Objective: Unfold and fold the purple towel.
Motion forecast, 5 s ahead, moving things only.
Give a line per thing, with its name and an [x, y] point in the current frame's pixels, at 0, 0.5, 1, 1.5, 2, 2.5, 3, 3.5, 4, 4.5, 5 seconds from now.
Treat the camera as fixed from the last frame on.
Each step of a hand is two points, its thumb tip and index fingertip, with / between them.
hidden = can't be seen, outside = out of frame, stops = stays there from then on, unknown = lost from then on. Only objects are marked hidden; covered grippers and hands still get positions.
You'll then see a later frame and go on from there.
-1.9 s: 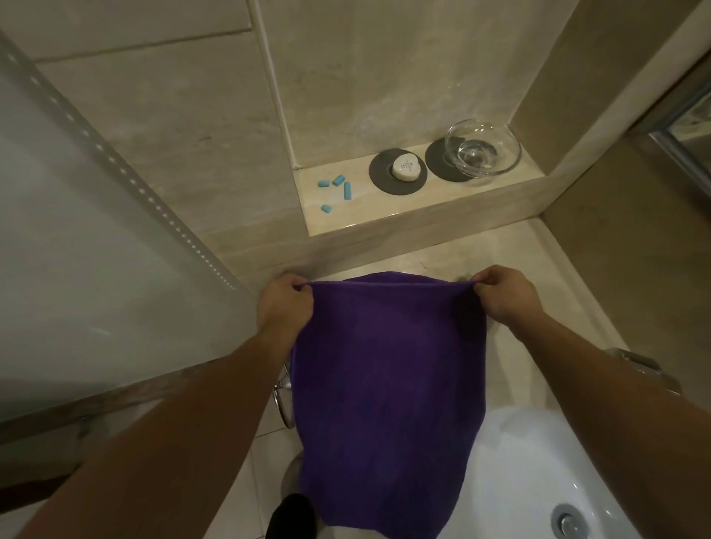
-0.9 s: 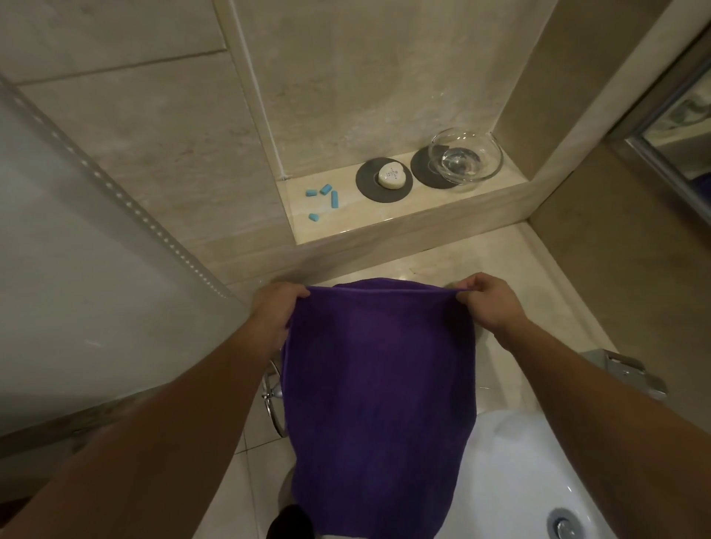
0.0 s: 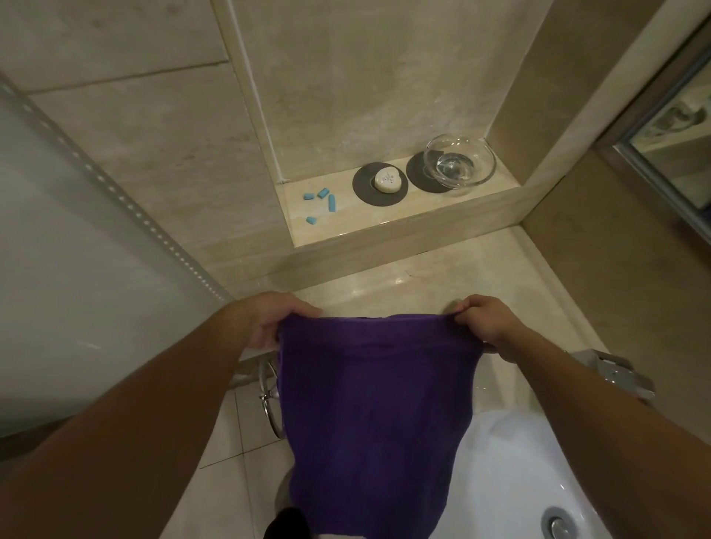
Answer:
purple towel: [375, 420] [375, 424] [373, 414] [380, 429] [405, 439] [453, 451] [561, 536] outside outside hidden hidden
left hand: [321, 320]/[317, 322] [312, 352]/[315, 331] [310, 297]/[307, 286] [292, 307]/[296, 286] [279, 285]/[293, 285] [306, 297]/[319, 291] [379, 317]/[391, 320] [564, 258]/[602, 248] unknown
right hand: [464, 319]/[454, 316] [455, 320]/[449, 324] [469, 324]/[466, 330] [509, 329]/[506, 342] [594, 352]/[598, 357] [688, 388]/[707, 411] outside outside unknown

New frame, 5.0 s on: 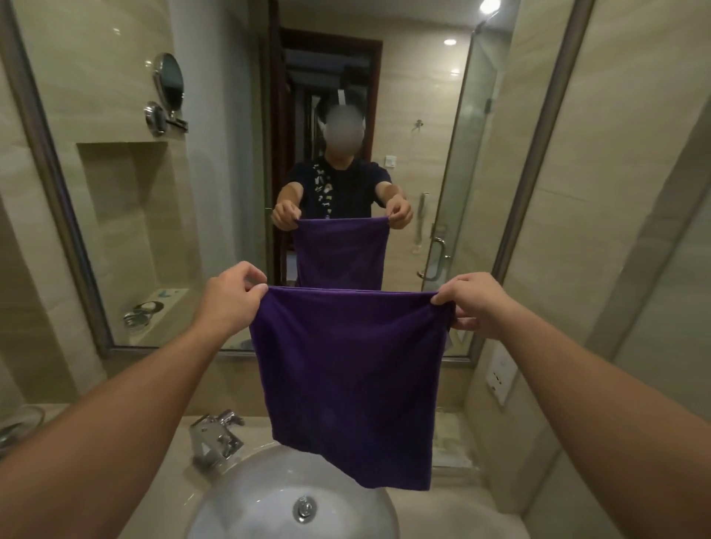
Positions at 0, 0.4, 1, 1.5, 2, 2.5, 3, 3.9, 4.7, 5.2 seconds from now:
purple towel: [353, 378] [381, 404] [467, 436] outside outside outside outside outside outside outside
left hand: [264, 284]/[265, 282] [307, 310]/[311, 314] [395, 385]/[394, 371] outside outside outside outside outside outside outside
right hand: [436, 304]/[435, 296] [479, 342]/[471, 337] [564, 397]/[556, 393] outside outside outside outside outside outside outside

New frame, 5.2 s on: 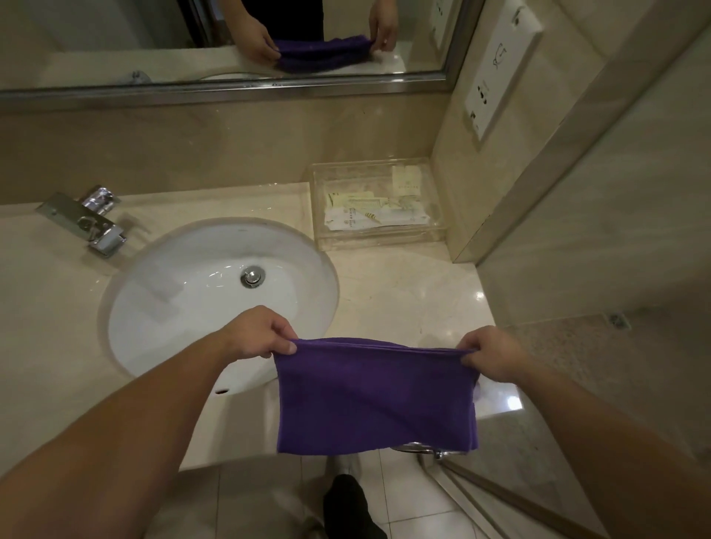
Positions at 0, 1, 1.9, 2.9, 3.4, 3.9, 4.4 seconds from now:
purple towel: [378, 398] [257, 273] [212, 265] [204, 244] [187, 236] [153, 202] [165, 157]
left hand: [290, 351]/[294, 350] [144, 254]/[146, 247] [136, 233]/[185, 235] [167, 228]/[173, 208] [161, 199]/[157, 175] [111, 125]/[144, 142] [123, 162]/[126, 134]
right hand: [467, 361]/[457, 361] [340, 220]/[336, 222] [274, 209]/[266, 201] [233, 204]/[236, 202] [173, 187]/[167, 187] [149, 173]/[164, 160] [176, 97]/[148, 91]

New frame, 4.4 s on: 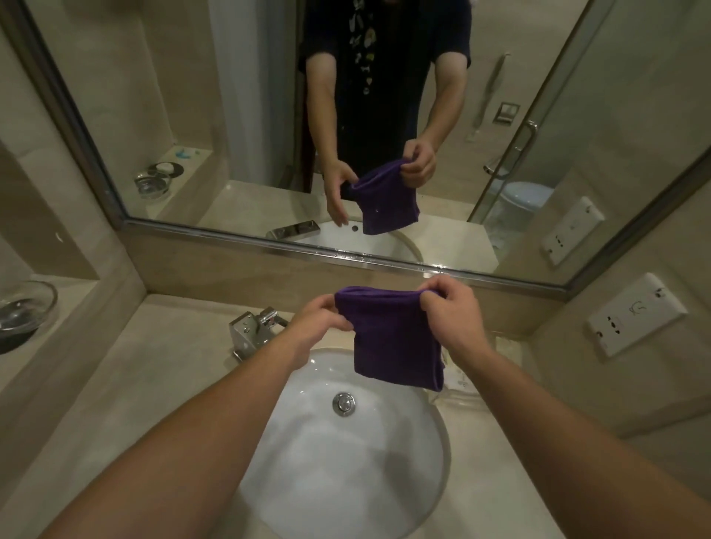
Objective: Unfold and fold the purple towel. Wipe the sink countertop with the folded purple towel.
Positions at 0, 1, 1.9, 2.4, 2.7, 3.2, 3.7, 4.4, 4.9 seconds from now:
purple towel: [394, 336] [355, 316] [386, 376] [381, 352] [378, 343] [377, 340] [390, 339] [381, 335] [363, 336]
left hand: [355, 328]/[350, 300] [382, 278]/[382, 252] [353, 342]/[350, 341] [349, 336]/[344, 322] [345, 326]/[348, 319] [371, 354]/[374, 333] [392, 354]/[394, 339] [377, 349]/[379, 330] [360, 347]/[360, 327]
right hand: [425, 303]/[415, 299] [378, 279]/[389, 269] [410, 345]/[411, 347] [413, 344]/[407, 343] [410, 329]/[417, 327] [384, 349]/[390, 328] [398, 358]/[407, 350] [387, 351]/[397, 335] [367, 347]/[377, 330]

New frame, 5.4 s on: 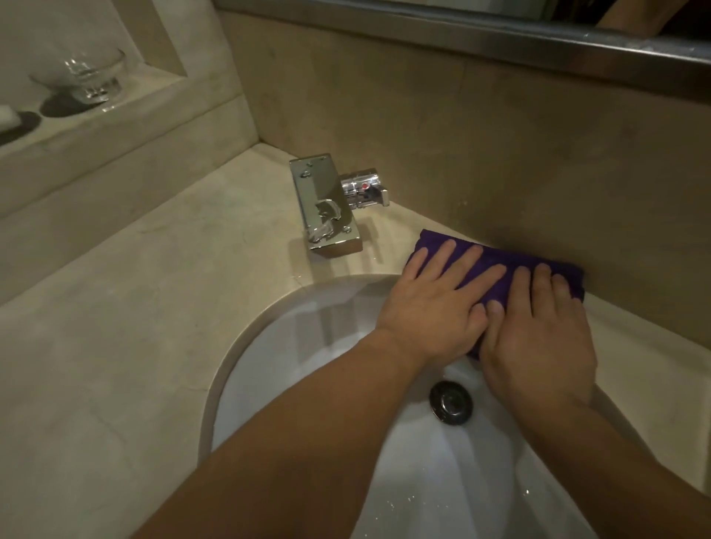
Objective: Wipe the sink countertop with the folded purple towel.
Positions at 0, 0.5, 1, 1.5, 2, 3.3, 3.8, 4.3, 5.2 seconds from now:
purple towel: [500, 280] [437, 264] [402, 265] [354, 271] [314, 277] [280, 335] [353, 287] [372, 281] [283, 300]
left hand: [485, 300]/[498, 261] [429, 288]/[435, 246] [393, 297]/[399, 248] [351, 314]/[348, 260] [304, 311]/[305, 258] [257, 351]/[249, 287] [313, 247]/[294, 235] [341, 244]/[306, 243] [250, 273]/[230, 281]
right hand: [505, 305]/[535, 277] [447, 285]/[471, 252] [411, 287]/[431, 251] [359, 292]/[375, 257] [315, 299]/[331, 261] [309, 321]/[298, 292] [372, 227]/[405, 219] [391, 243]/[413, 227] [301, 273]/[332, 251]

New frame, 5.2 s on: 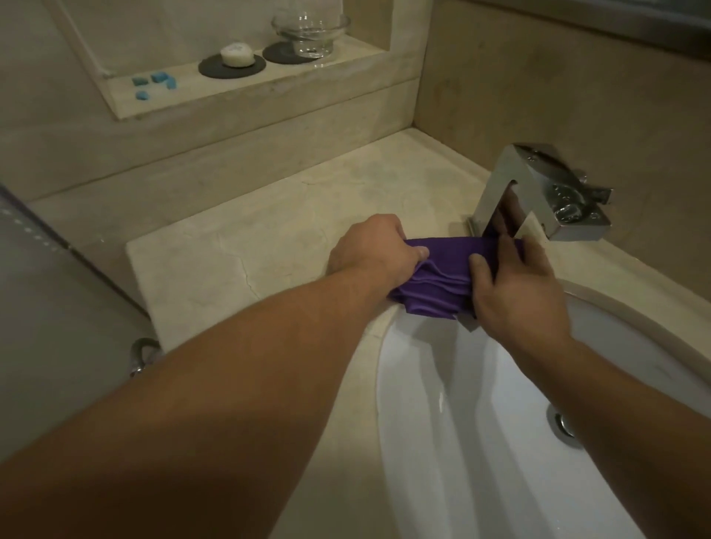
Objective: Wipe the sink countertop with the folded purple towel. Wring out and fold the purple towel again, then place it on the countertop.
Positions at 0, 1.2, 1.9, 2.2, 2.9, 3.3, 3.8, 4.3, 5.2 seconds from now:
purple towel: [447, 276] [358, 395] [381, 514] outside outside hidden hidden hidden hidden
left hand: [426, 242]/[402, 245] [352, 347]/[326, 342] [371, 474]/[319, 436] outside/[348, 519] outside unknown
right hand: [477, 253]/[498, 241] [406, 376]/[401, 399] [445, 509]/[438, 531] outside outside unknown

